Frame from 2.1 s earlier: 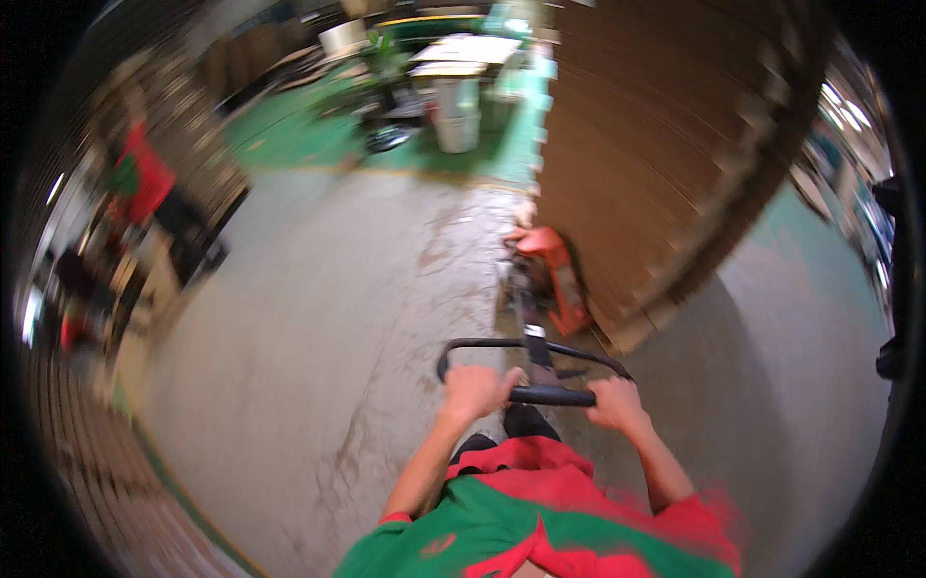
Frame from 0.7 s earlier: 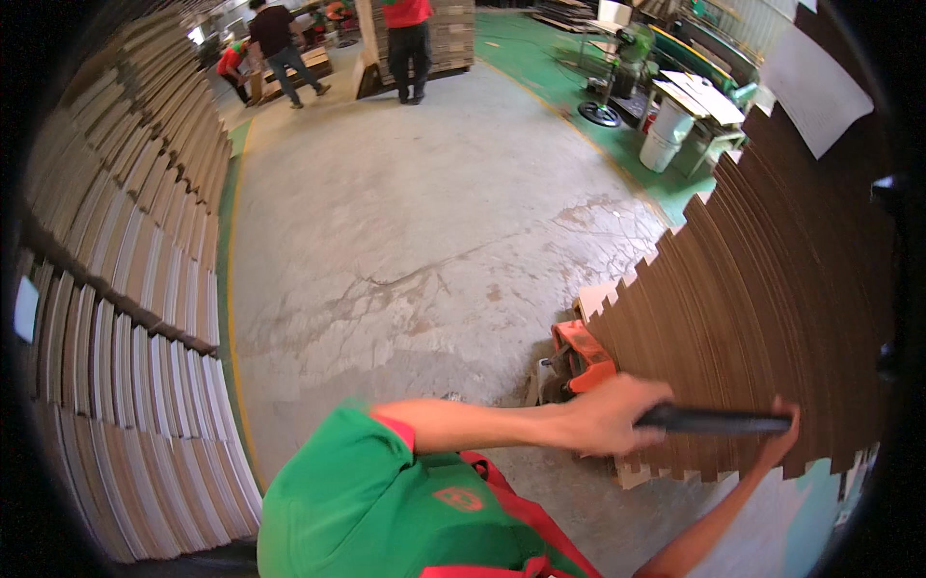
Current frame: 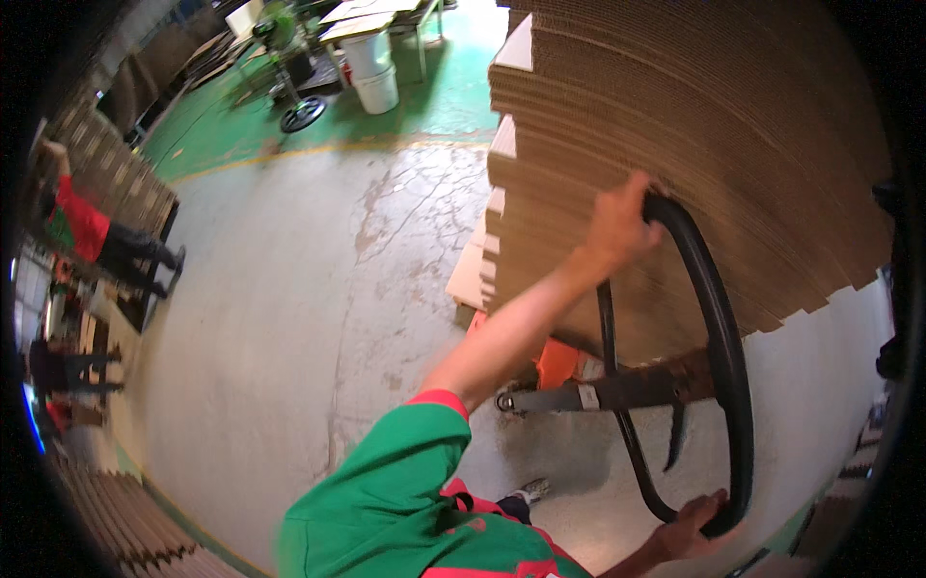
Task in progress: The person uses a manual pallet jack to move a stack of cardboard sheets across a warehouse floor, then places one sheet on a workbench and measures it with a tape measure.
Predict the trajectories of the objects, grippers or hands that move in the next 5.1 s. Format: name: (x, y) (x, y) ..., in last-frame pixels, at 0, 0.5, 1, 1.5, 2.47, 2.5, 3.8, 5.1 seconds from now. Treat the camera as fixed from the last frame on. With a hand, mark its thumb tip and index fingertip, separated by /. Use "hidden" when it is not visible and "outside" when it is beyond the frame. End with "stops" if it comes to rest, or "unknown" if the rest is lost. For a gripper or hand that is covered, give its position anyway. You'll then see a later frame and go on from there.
orange manual pallet jack: (557, 373) (571, 316) (703, 339) (780, 292) (787, 205) (789, 203) (742, 91) outside
tall stack of cardboard sheets: (687, 159) (667, 130) (752, 205) (803, 201) (788, 122) (789, 122) (733, 38) outside
left hand: (648, 218)/(650, 186) (714, 201)/(717, 175) (778, 203)/(776, 181) (802, 182)/(800, 170) (802, 133)/(801, 126) (802, 131)/(801, 124) (731, 38)/(728, 33) outside
right hand: (724, 495)/(736, 489) (792, 416)/(797, 421) (833, 346)/(832, 351) (853, 281)/(852, 286) (832, 167)/(833, 168) (831, 163)/(832, 165) (764, 60)/(764, 61) outside

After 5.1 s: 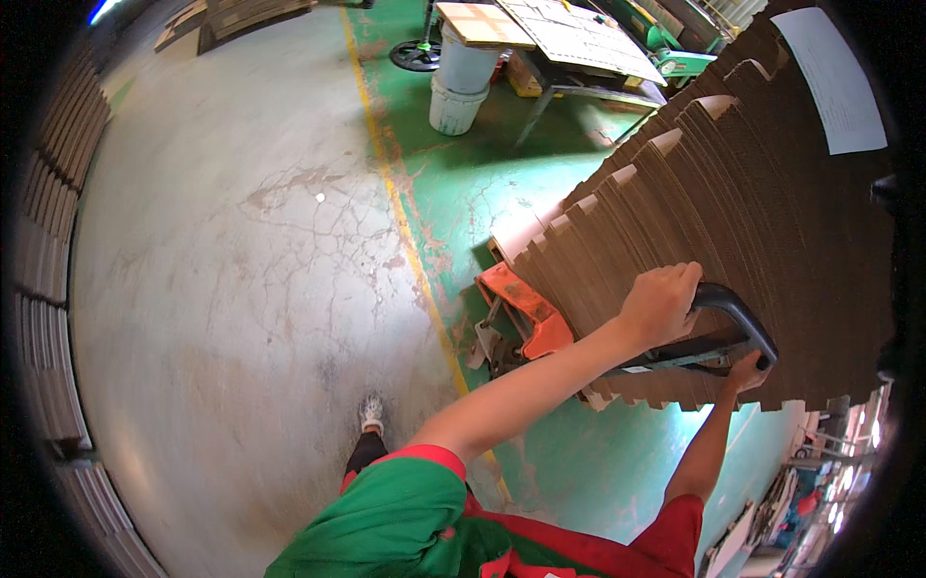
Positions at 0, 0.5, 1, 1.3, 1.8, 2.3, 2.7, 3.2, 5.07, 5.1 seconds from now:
orange manual pallet jack: (532, 327) (580, 164) (573, 73) (570, 38) (600, 42) (647, 61) (631, 56) (595, 52) (539, 206) (539, 206)
tall stack of cardboard sheets: (738, 231) (723, 144) (711, 82) (698, 54) (710, 63) (710, 86) (703, 80) (688, 64) outside outside
left hand: (692, 307)/(689, 286) (690, 126)/(686, 106) (647, 32)/(645, 20) (640, 18)/(639, 9) (664, 28)/(663, 20) (686, 50)/(685, 44) (678, 38)/(674, 33) (644, 22)/(640, 18) outside outside
right hand: (760, 348)/(765, 350) (758, 214)/(762, 220) (732, 134)/(729, 141) (704, 97)/(703, 101) (725, 109)/(723, 115) (742, 141)/(747, 151) (739, 138)/(741, 148) (716, 139)/(717, 148) outside outside

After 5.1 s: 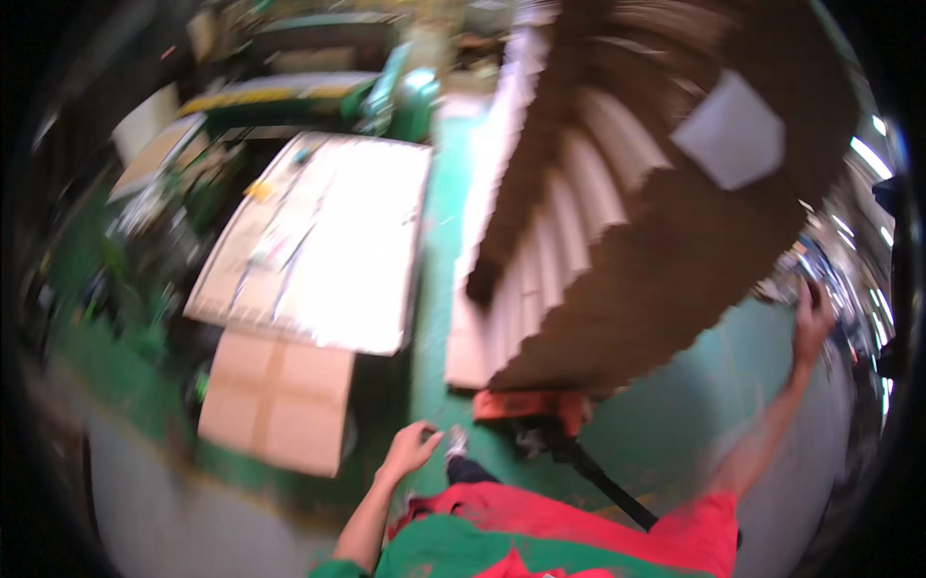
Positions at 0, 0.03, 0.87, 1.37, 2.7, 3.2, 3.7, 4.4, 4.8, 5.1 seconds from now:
small bundle of cardboard sheets: hidden hidden hidden hidden (523, 65) (239, 112) (314, 213) (344, 227) (348, 209) (357, 212)
single cardboard sheet: hidden hidden hidden hidden hidden hidden (301, 200) (340, 214) (345, 192) (354, 195)
white paper document: hidden hidden (345, 269) (345, 269) (345, 269) (345, 269) (345, 269) (345, 269) (351, 308) (350, 324)
left hand: (442, 437)/(434, 432) (448, 420)/(441, 415) (659, 164)/(650, 119) (645, 149)/(642, 114) (468, 13)/(497, 12) (130, 136)/(141, 123) (301, 259)/(289, 251) (300, 247)/(311, 245) (342, 307)/(320, 291) (346, 328)/(321, 312)
right hand: (804, 291)/(805, 285) (813, 265)/(814, 258) unknown

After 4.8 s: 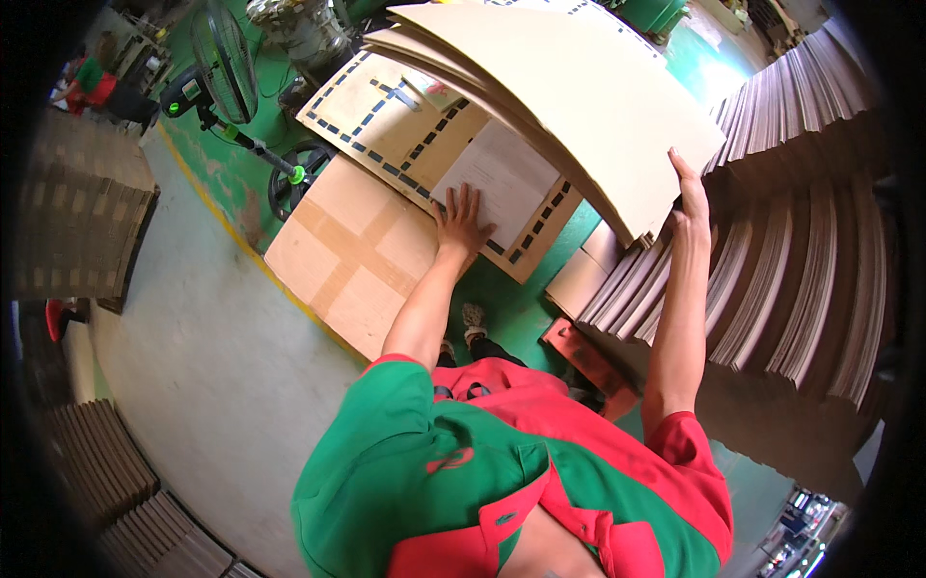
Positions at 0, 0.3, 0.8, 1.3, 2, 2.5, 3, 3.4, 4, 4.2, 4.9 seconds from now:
small bundle of cardboard sheets: (564, 108) (574, 114) (574, 107) (571, 103) (562, 102) (536, 131) (535, 142) (575, 144) stops
single cardboard sheet: (579, 101) (590, 114) (598, 108) (604, 104) (601, 101) (541, 133) (491, 168) (280, 277) (99, 191) (67, 134) (96, 62)
white paper document: (499, 181) (490, 199) (489, 198) (486, 198) (482, 196) (309, 357) (403, 357) (416, 314) stops
left hand: (492, 226)/(475, 190) (484, 257)/(464, 221) (476, 238)/(435, 213) (469, 229)/(430, 213) (469, 227)/(436, 214) (324, 401)/(309, 402) (376, 390)/(352, 385) (257, 431)/(261, 429) (165, 351)/(173, 354) (130, 307)/(137, 311) (85, 122)/(93, 118)
right hand: (673, 145)/(659, 143) (676, 146)/(663, 148) (687, 143)/(675, 142) (693, 143)/(681, 141) (697, 146)/(684, 144) (567, 208)/(561, 222) (517, 258)/(520, 270) (291, 319)/(294, 317) (106, 206)/(105, 197) (72, 161)/(74, 154) (90, 98)/(97, 89)

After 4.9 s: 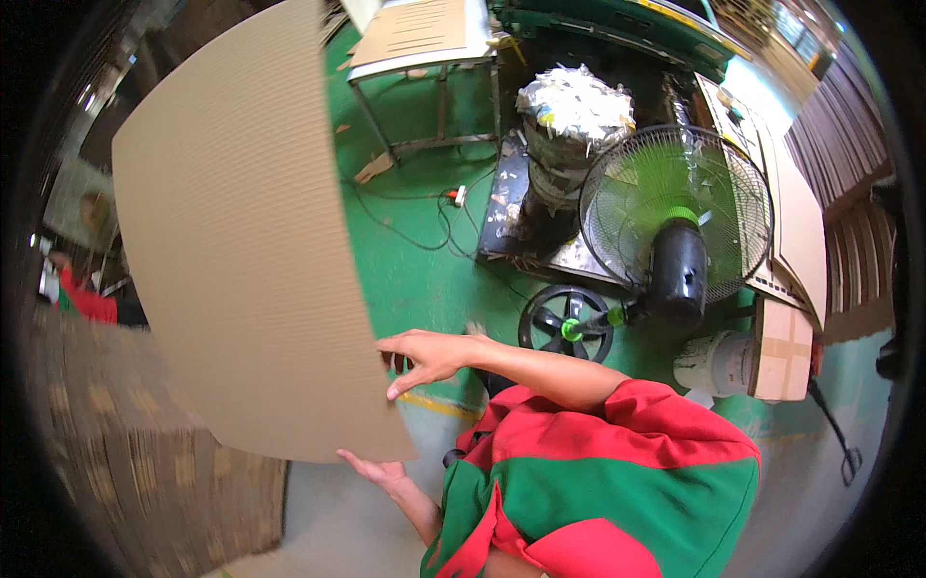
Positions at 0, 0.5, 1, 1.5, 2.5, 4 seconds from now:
single cardboard sheet: (239, 246) outside outside outside outside outside
yellow lever with button box: hidden (493, 32) (493, 32) (493, 32) (516, 37) (543, 47)
left hand: (335, 451)/(342, 423) (294, 74)/(307, 70) outside outside outside outside
right hand: (399, 399)/(370, 353) outside outside outside outside outside

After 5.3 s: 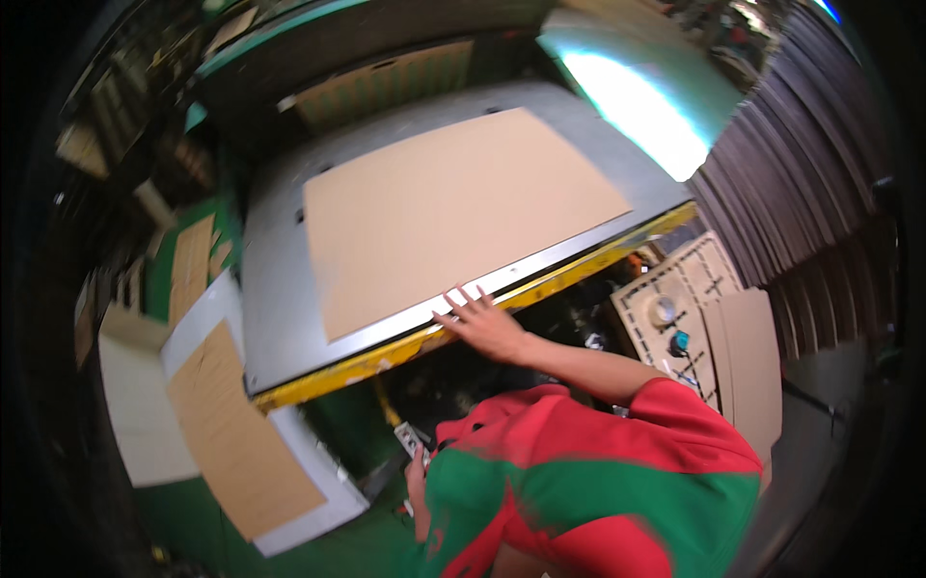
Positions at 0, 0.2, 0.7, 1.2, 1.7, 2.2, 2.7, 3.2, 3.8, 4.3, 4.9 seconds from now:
single cardboard sheet: (449, 214) (449, 213) hidden hidden hidden hidden (428, 191) (446, 190) (484, 192) (544, 176) (628, 127)
teal and black tape measure: (679, 344) (679, 344) (679, 344) (679, 344) (679, 344) (679, 344) (679, 344) (679, 344) (679, 344) (679, 344) (701, 306)
yellow lever with button box: (408, 438) (408, 443) (411, 448) (415, 448) (419, 447) (410, 457) (414, 432) (414, 432) (414, 432) hidden hidden
left hand: (422, 447)/(431, 457) (423, 446)/(428, 455) (400, 459)/(395, 469) (419, 469)/(409, 478) (428, 470)/(427, 475) (378, 454)/(370, 458) (354, 341)/(349, 335) (410, 257)/(382, 243) (429, 247)/(407, 234) (482, 223)/(463, 214) (665, 178)/(662, 181)
right hand: (470, 330)/(436, 309) (450, 356)/(434, 305) (357, 259)/(357, 205) (456, 357)/(451, 336) (487, 375)/(485, 360) (442, 241)/(440, 221) (510, 268)/(512, 241) (515, 281)/(518, 255) (526, 272)/(529, 246) (678, 296)/(690, 294) (727, 239)/(718, 240)

